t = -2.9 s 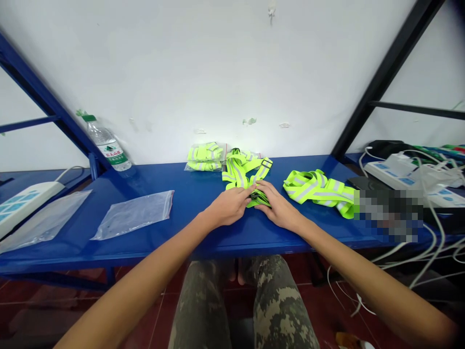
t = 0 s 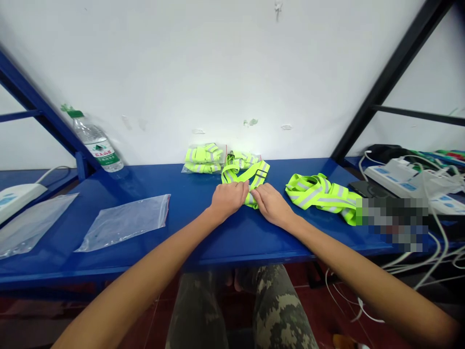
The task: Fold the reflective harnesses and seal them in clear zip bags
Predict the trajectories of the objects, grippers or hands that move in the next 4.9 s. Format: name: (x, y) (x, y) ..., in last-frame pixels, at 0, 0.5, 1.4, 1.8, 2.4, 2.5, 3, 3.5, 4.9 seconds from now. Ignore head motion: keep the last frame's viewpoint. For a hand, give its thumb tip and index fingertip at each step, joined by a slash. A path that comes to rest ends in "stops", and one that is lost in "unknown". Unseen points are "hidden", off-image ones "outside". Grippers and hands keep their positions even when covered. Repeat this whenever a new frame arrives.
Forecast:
neon yellow reflective harness: (247, 184) (245, 187) (244, 188) (244, 187) (239, 191) (239, 191) (243, 188) (245, 190) (247, 190)
left hand: (247, 185)/(240, 191) (243, 181)/(239, 189) (246, 194)/(243, 188) (241, 192)/(242, 189) (227, 180)/(225, 181) (222, 180)/(219, 181) (235, 183)/(234, 184) (238, 182)/(237, 190) (246, 187)/(243, 187)
right hand: (251, 194)/(253, 200) (248, 189)/(253, 195) (245, 185)/(248, 191) (245, 190)/(248, 197) (240, 211)/(237, 195) (240, 211)/(237, 195) (241, 204)/(238, 194) (243, 191)/(246, 196) (246, 197)/(243, 190)

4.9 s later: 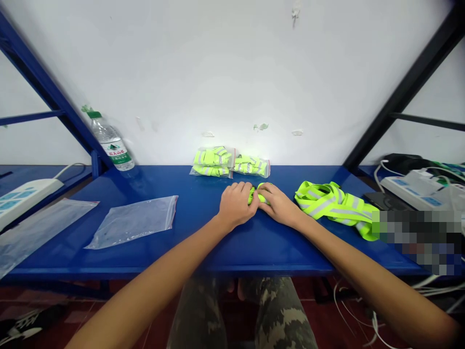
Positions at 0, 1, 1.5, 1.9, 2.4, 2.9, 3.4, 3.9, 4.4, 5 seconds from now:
neon yellow reflective harness: (256, 196) (256, 195) (253, 194) (237, 193) (236, 192) (245, 192) (248, 198) (239, 192) (234, 188) (227, 187)
clear zip bag: (135, 221) (135, 221) (135, 221) (135, 221) (166, 211) (196, 191) (198, 184) (211, 185) (223, 186) (225, 187)
left hand: (255, 193)/(251, 192) (250, 176)/(249, 180) (248, 174)/(247, 185) (219, 175)/(218, 174) (201, 201)/(206, 187) (225, 184)/(223, 177) (234, 189)/(240, 182) (244, 193)/(249, 183) (247, 198)/(254, 184) (249, 197)/(256, 185)
right hand: (255, 203)/(251, 195) (251, 194)/(250, 186) (246, 204)/(251, 194) (231, 202)/(238, 193) (233, 201)/(239, 190) (245, 197)/(246, 192) (239, 202)/(243, 195) (239, 197)/(245, 191) (241, 195)/(243, 190) (241, 195)/(240, 193)

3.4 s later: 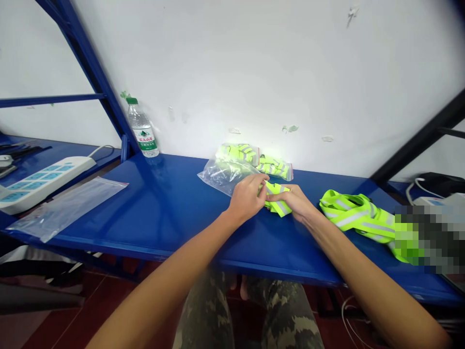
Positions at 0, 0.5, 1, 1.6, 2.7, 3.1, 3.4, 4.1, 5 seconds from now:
neon yellow reflective harness: (274, 198) (265, 190) (261, 186) (255, 183) (248, 180) (247, 179) (258, 187) (256, 206) (258, 205)
clear zip bag: (229, 176) (242, 179) (253, 181) (257, 183) (250, 180) (249, 180) (259, 187) (254, 209) (257, 205)
left hand: (261, 187)/(268, 180) (271, 192)/(277, 182) (274, 197)/(282, 184) (278, 196)/(286, 186) (264, 177)/(266, 168) (272, 174)/(271, 170) (274, 181)/(278, 179) (257, 173)/(255, 179) (255, 172)/(254, 173)
right hand: (265, 200)/(267, 194) (265, 195)/(270, 190) (267, 193)/(268, 189) (268, 193)/(266, 191) (267, 202)/(262, 194) (265, 199)/(268, 201) (269, 201)/(272, 198) (278, 188)/(280, 189) (267, 183)/(266, 181)

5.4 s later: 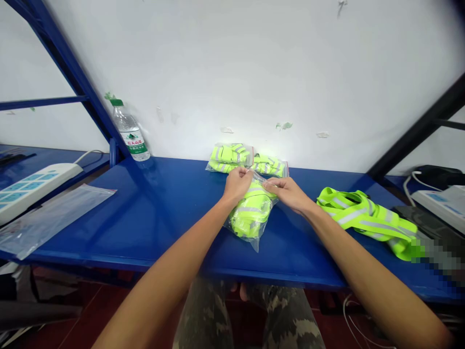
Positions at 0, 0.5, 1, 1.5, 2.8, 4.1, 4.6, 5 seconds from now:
neon yellow reflective harness: (252, 209) (257, 211) (258, 212) (256, 212) (256, 214) (258, 214) stops
right hand: (262, 185)/(262, 192) (265, 183)/(266, 183) (266, 184)/(268, 178) (268, 185)/(270, 184) (272, 190)/(270, 189) (276, 188)/(277, 185) (271, 186)/(271, 182) (269, 186)/(271, 181)

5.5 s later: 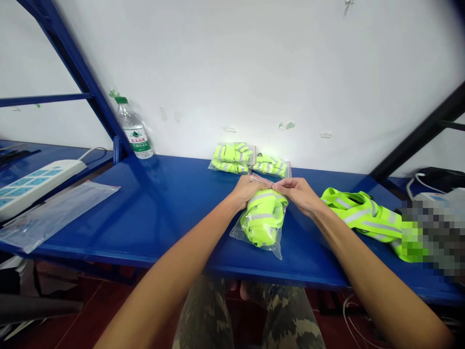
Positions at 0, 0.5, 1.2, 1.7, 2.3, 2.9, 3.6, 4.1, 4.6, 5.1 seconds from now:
neon yellow reflective harness: (263, 216) (255, 210) (256, 186) (257, 184) (280, 174) (292, 162) (286, 155) (296, 158) stops
neon yellow reflective harness: (371, 218) (371, 218) (371, 218) (371, 218) (371, 218) (377, 217) (310, 195) (296, 198) (289, 187) (280, 173)
clear zip bag: (261, 216) (253, 210) (257, 186) (259, 184) (280, 174) (293, 162) (286, 155) (296, 158) stops
clear zip bag: (58, 213) (58, 213) (58, 213) (128, 217) (224, 224) stops
left hand: (273, 188)/(273, 185) (264, 179)/(261, 178) (181, 191)/(167, 188) (193, 196)/(185, 196) (267, 192)/(271, 173) (272, 159)/(283, 149) (284, 156)/(283, 147) (297, 177)/(291, 162) (276, 167)/(273, 157) (265, 132)/(273, 140)
right hand: (269, 188)/(274, 189) (274, 185)/(284, 193) (275, 185)/(276, 183) (275, 186)/(278, 181) (286, 188)/(287, 178) (315, 195)/(317, 181) (282, 198)/(279, 190) (304, 212)/(306, 194) (325, 179)/(315, 173) (297, 166)/(296, 157)

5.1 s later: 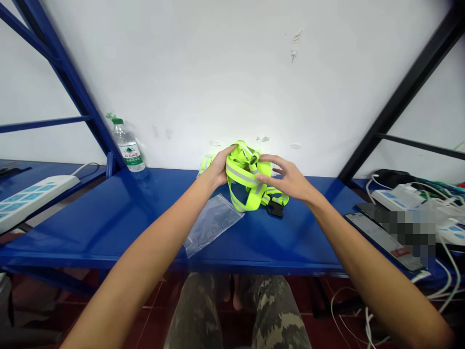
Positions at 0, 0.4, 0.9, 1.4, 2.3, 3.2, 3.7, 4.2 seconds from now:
neon yellow reflective harness: (251, 179) (256, 181) (260, 180) (257, 198) (276, 179) (288, 172) (280, 147) (262, 176)
left hand: (239, 147)/(246, 153) (254, 161)/(250, 145) (234, 142)/(232, 143) (266, 141)/(268, 136) (257, 162)/(252, 164) (249, 145)/(241, 139) (217, 125)/(216, 138) (244, 148)/(249, 134)
right hand: (262, 173)/(262, 166) (257, 185)/(255, 175) (322, 140)/(329, 137) (255, 176)/(257, 174) (344, 152)/(355, 155) (321, 117)/(330, 115) (338, 108)/(334, 114) (289, 138)/(289, 134)

